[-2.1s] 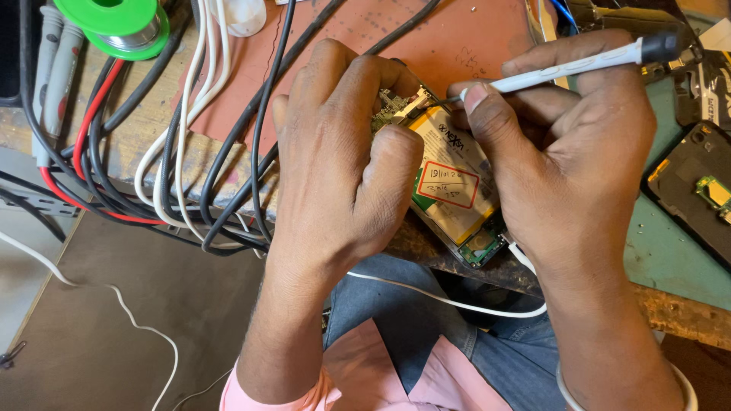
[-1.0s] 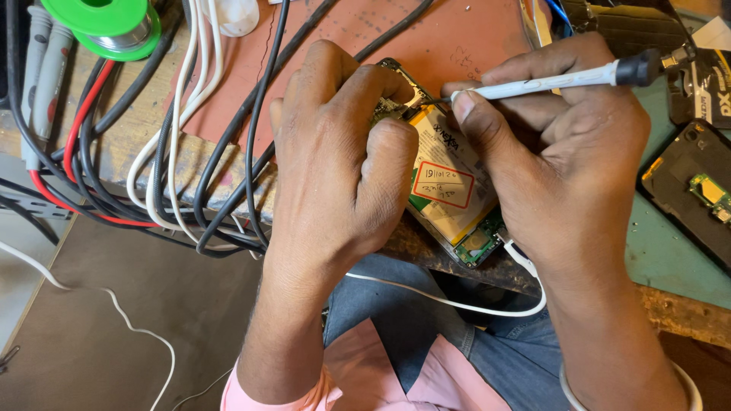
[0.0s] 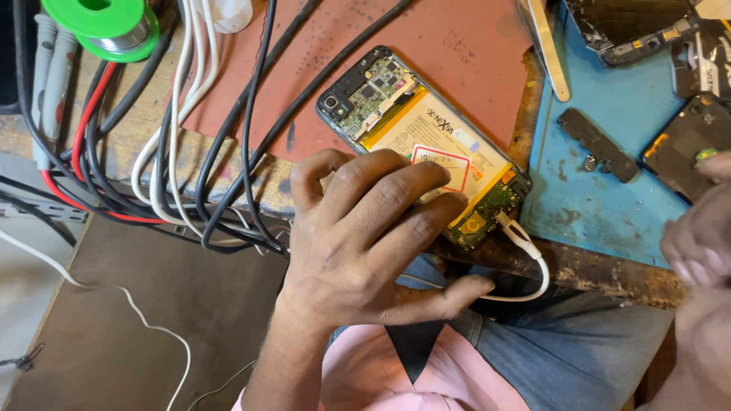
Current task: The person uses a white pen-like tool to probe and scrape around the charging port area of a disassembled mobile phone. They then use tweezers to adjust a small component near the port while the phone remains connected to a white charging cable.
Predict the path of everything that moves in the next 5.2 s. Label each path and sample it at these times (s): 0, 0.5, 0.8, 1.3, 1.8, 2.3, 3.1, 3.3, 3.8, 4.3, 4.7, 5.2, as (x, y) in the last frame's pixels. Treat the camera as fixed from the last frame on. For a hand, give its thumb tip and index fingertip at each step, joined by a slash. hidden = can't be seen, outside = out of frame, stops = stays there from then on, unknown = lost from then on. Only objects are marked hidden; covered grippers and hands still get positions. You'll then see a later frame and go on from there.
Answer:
white precision screwdriver with black cap: (649, 125) (679, 182) (664, 165) (691, 151) (588, 216) (576, 223) (547, 228) (542, 236) (641, 170) (649, 170) (643, 175) (643, 174)
small black plastic phone speaker cover: (597, 145) (597, 145) (603, 130) (587, 142) (508, 216) (498, 223) (489, 219) (496, 211) (506, 204) stops
left hand: (488, 270)/(451, 202) (482, 255)/(445, 207) (469, 254)/(437, 210) (460, 220)/(439, 191) (484, 258)/(485, 228) (467, 289)/(480, 248) (476, 257)/(468, 246) (469, 262)/(477, 258) (484, 240)/(497, 242) (484, 245)/(488, 241) (493, 242)/(490, 240) (495, 244)/(490, 245)
right hand: (656, 198)/(659, 190) (618, 193)/(646, 173) (634, 167)/(645, 174) (629, 159)/(632, 163) (565, 207)/(551, 178) (580, 229)/(547, 184) (569, 228)/(534, 188) (568, 240)/(523, 187) (611, 204)/(621, 161) (610, 182)/(603, 164) (601, 184)/(597, 166) (588, 185)/(588, 166)

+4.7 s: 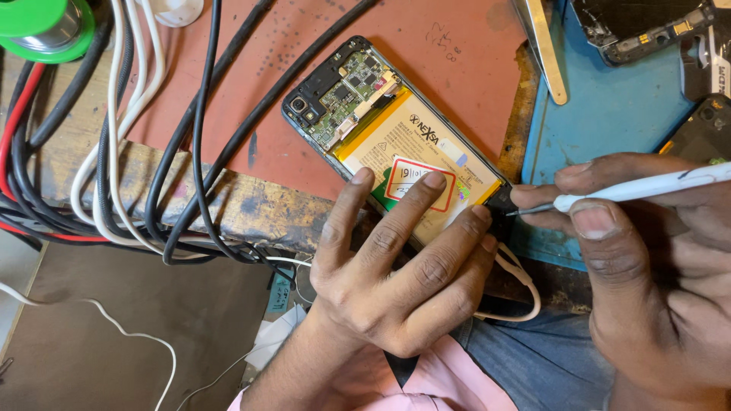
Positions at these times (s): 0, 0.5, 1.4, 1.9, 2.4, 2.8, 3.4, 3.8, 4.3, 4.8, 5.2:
white precision screwdriver with black cap: (645, 186) (645, 185) (645, 185) (644, 199) (648, 193) (640, 166) (642, 178) (642, 167) (638, 155) (642, 154) (639, 136)
left hand: (482, 251)/(479, 250) (484, 254)/(480, 255) (489, 253)/(482, 260) (490, 245)/(487, 258) (491, 250)/(488, 256) (487, 248)/(486, 251) (472, 243)/(485, 245) (479, 245)/(484, 251) (481, 249)/(474, 256) (475, 235)/(487, 235) (485, 245)/(502, 224)
right hand: (599, 196)/(595, 173) (585, 196)/(586, 173) (601, 199)/(599, 182) (576, 208)/(589, 199) (607, 218)/(607, 192) (538, 192)/(538, 157) (568, 207)/(574, 188) (553, 204)/(556, 180) (542, 175)/(558, 151) (555, 178)/(589, 153) (567, 164)/(593, 144)

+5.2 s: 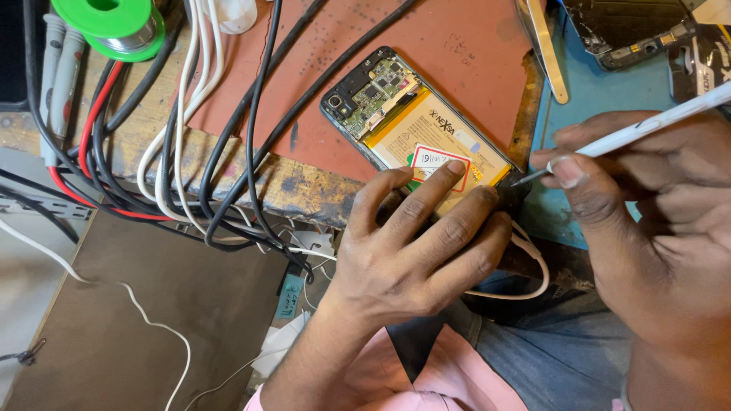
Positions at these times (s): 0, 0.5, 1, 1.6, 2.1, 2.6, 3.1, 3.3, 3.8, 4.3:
white precision screwdriver with black cap: (634, 134) (579, 35) (538, 36) (602, 44) (596, 50) (575, 39) (564, 38) (546, 41) (532, 47) (529, 32)
left hand: (494, 237)/(510, 216) (477, 214)/(394, 110) (478, 223)/(398, 101) (516, 176)/(415, 105) (493, 163)/(410, 82) (470, 150)/(403, 84) (471, 164)/(397, 83) (468, 168)/(394, 89) (458, 168)/(413, 89) (466, 171)/(411, 99)
right hand: (569, 160)/(593, 142) (524, 81)/(568, 32) (466, 70)/(545, 9) (539, 87)/(596, 52) (522, 66)/(611, 32) (525, 81)/(653, 14) (519, 81)/(646, 21) (502, 72)/outside (477, 89)/(604, 20) (483, 85)/outside

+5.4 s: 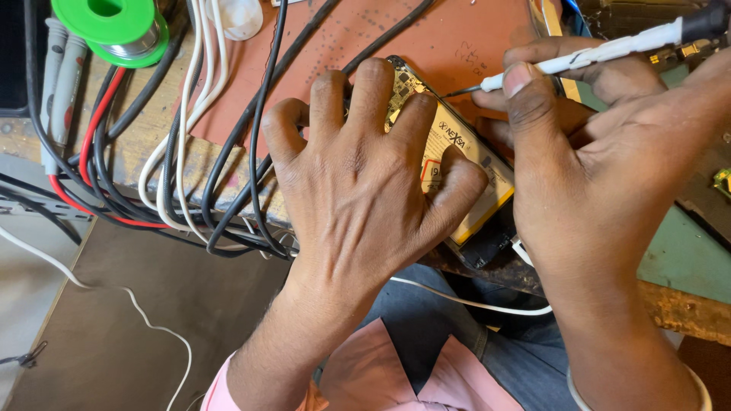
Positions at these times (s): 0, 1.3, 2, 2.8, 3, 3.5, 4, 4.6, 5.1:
white precision screwdriver with black cap: (591, 56) hidden outside (719, 297) (715, 300) outside (673, 103) (673, 171) (661, 189)
left hand: (469, 158)/(418, 102) (459, 156)/(402, 104) (458, 154)/(396, 93) (457, 144)/(399, 95) (459, 143)/(400, 94) (411, 158)/(386, 133) (396, 152)/(377, 131) (480, 263)/(500, 232) (482, 241)/(501, 223)
right hand: (536, 97)/(652, 30) (709, 212)/(693, 201) outside (723, 292)/outside (710, 290)/(730, 273) (661, 191)/(698, 157) (633, 121)/(629, 100) (643, 180)/(630, 169) (583, 201)/(581, 191)

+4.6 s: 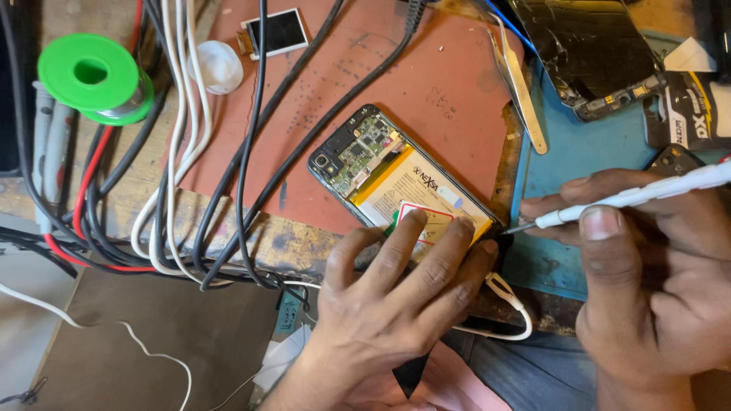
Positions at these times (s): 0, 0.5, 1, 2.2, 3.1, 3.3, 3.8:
white precision screwdriver with black cap: (634, 198) (626, 212) (638, 319) (575, 351) (647, 310) (626, 331) (602, 328)
left hand: (465, 282)/(482, 253) (466, 261)/(483, 243) (453, 249)/(459, 230) (447, 252)/(449, 239) stops
right hand: (607, 207)/(597, 194) (557, 223)/(555, 213) (584, 293)/(616, 298) (553, 346)/(564, 334) (582, 291)/(601, 280) (569, 307)/(584, 276) (577, 328)/(593, 305)

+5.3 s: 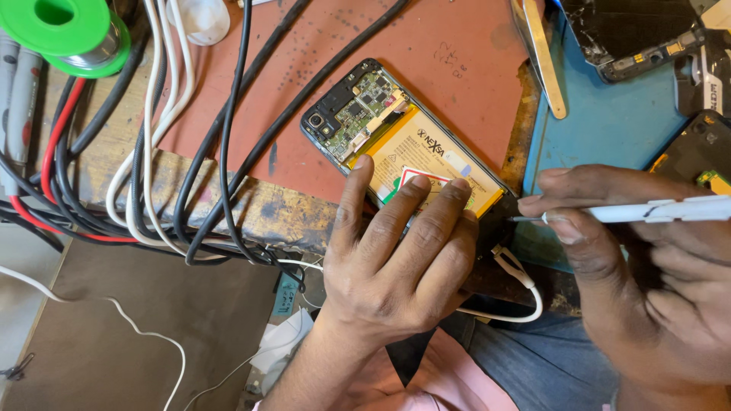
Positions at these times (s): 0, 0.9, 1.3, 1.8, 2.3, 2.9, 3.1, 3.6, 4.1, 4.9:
white precision screwdriver with black cap: (645, 212) (634, 183) (636, 183) (640, 182) (640, 190) (638, 189) (637, 211) (640, 205) (636, 186) (670, 170)
left hand: (457, 235)/(459, 222) (449, 225)/(454, 213) (462, 230)/(472, 219) (494, 303)/(477, 208) (466, 260)/(462, 220) (470, 260)/(464, 228) stops
right hand: (566, 204)/(571, 185) (570, 200)/(597, 154) (566, 196)/(600, 153) (560, 192)/(602, 160) (573, 199)/(593, 173) (588, 201)/(596, 168) (569, 205)/(610, 168) (557, 216)/(611, 172) (598, 211)/(611, 176) (611, 203)/(688, 119)

